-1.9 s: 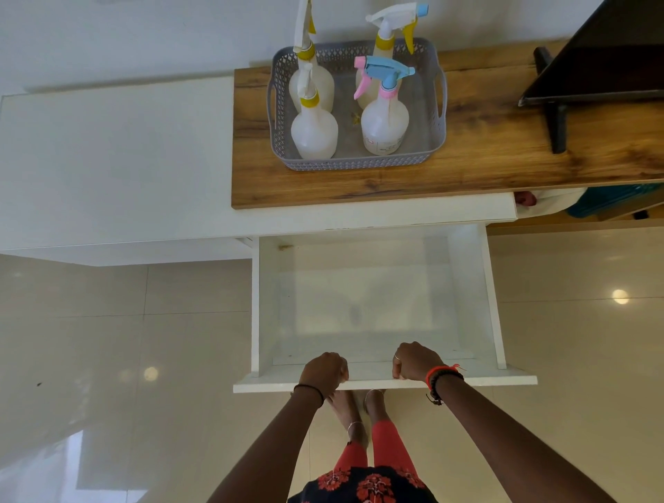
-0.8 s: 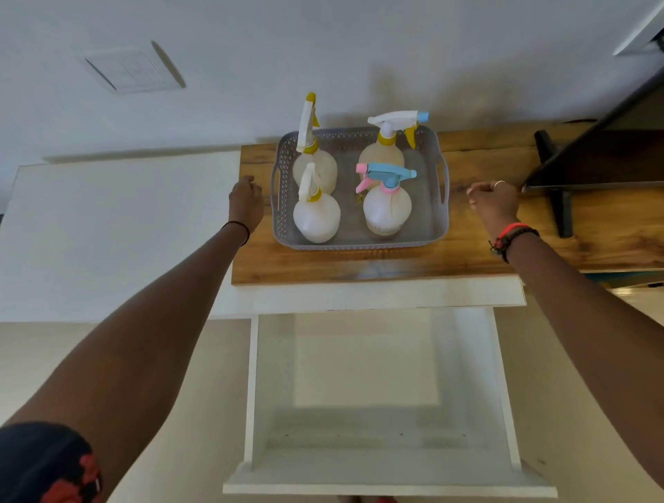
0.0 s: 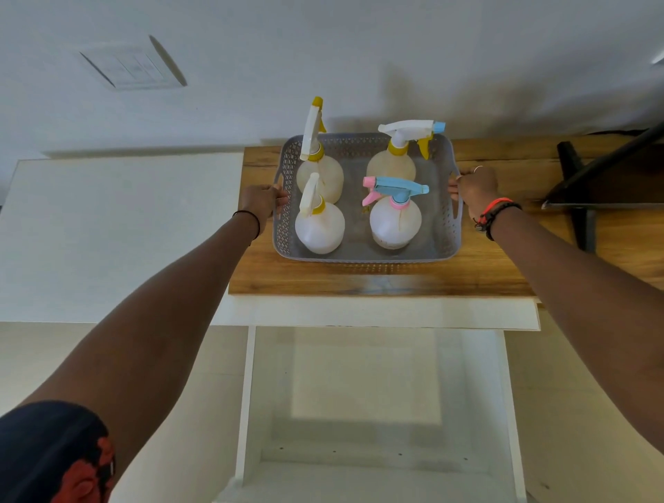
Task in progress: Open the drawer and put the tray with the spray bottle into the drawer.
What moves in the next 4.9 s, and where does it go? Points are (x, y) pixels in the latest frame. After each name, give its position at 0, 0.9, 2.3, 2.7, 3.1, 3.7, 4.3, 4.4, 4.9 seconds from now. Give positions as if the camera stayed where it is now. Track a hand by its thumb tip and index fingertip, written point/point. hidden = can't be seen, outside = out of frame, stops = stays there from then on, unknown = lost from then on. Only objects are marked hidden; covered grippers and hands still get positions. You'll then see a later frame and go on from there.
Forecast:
grey tray with spray bottles: (367, 199) (360, 223) (366, 417) (369, 449) (369, 457) (364, 430) (363, 408) (361, 404) (362, 392)
left hand: (277, 188)/(286, 194) (269, 212)/(276, 214) (253, 382)/(264, 377) (260, 416)/(268, 408) (268, 428)/(275, 419) (280, 403)/(288, 400) (290, 389)/(299, 388) (291, 386)/(298, 383) (294, 378)/(299, 374)
right hand: (464, 184)/(450, 186) (463, 204)/(453, 201) (490, 391)/(481, 372) (482, 419)/(474, 399) (471, 425)/(465, 406) (456, 406)/(453, 390) (443, 389)/(440, 376) (441, 387)/(439, 375) (439, 380)/(436, 368)

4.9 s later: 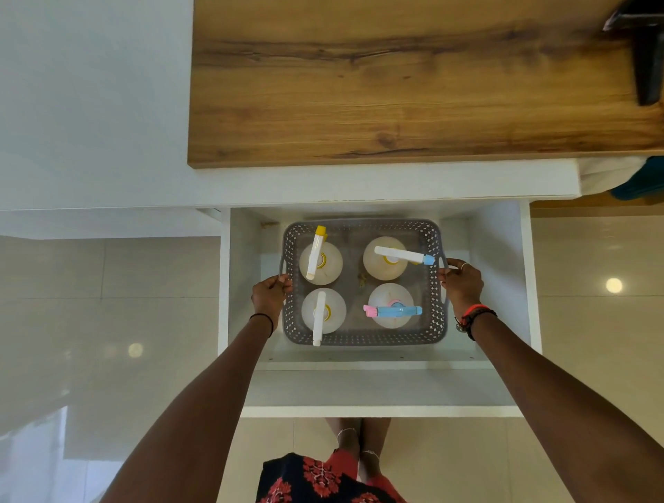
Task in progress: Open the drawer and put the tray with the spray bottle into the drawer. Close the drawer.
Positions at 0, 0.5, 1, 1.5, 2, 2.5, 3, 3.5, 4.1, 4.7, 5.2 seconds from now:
white drawer: (379, 309) (379, 309) (379, 309) (379, 309) (379, 309) (382, 307) (381, 296) (383, 275) (381, 269) (381, 248) (380, 236)
left hand: (282, 282)/(287, 280) (286, 281)/(291, 280) (288, 281)/(294, 278) (279, 296)/(275, 290) (348, 383)/(344, 374) (359, 404)/(360, 387) (358, 375)/(358, 359) (331, 343)/(319, 356) (319, 318)/(301, 318) (295, 285)/(325, 294) (287, 257)/(327, 259)
right hand: (448, 276)/(444, 265) (445, 275)/(440, 265) (447, 273)/(441, 263) (464, 294)/(462, 285) (432, 360)/(421, 366) (395, 409)/(395, 388) (391, 378)/(397, 365) (404, 346)/(406, 350) (428, 329)/(429, 332) (444, 305)/(451, 296) (458, 270)/(462, 259)

